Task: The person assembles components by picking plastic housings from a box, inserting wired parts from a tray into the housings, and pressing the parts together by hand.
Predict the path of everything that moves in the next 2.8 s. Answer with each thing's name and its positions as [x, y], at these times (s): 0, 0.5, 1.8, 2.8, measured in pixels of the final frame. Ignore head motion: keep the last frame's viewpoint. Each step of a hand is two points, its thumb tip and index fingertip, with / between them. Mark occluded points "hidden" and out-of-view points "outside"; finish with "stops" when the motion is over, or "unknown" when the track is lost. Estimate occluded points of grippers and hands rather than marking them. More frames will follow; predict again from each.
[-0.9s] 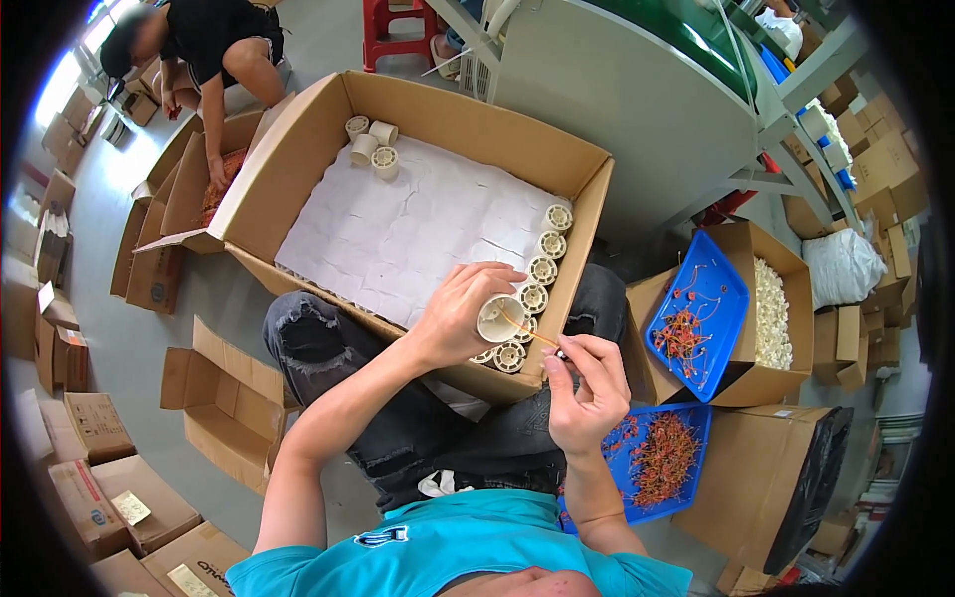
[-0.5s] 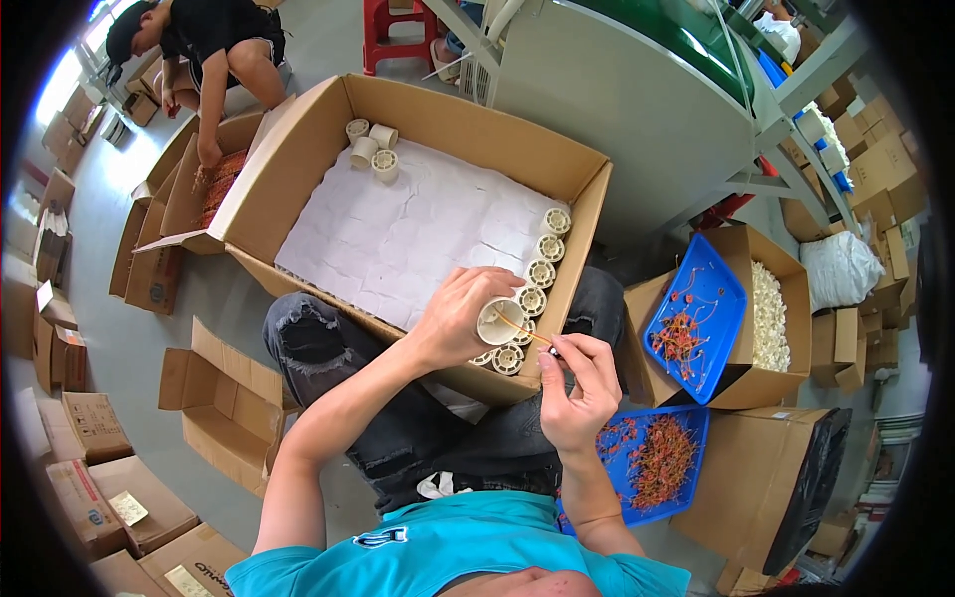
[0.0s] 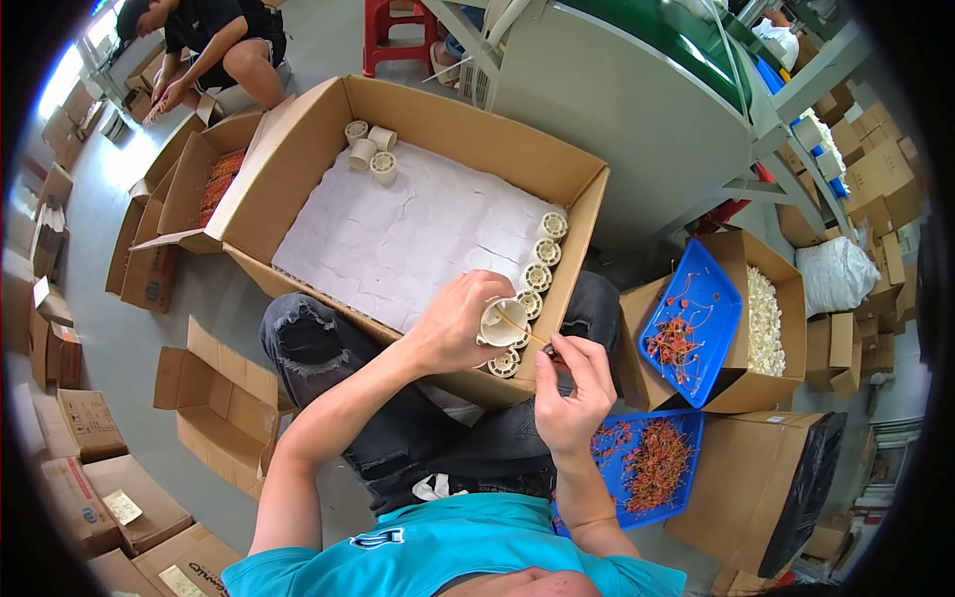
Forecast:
left hand: [507, 339]/[509, 301] [494, 342]/[518, 296] [504, 339]/[508, 306] outside
right hand: [539, 356]/[550, 339] [500, 336]/[503, 318] [500, 328]/[498, 315] [531, 316]/[536, 305]

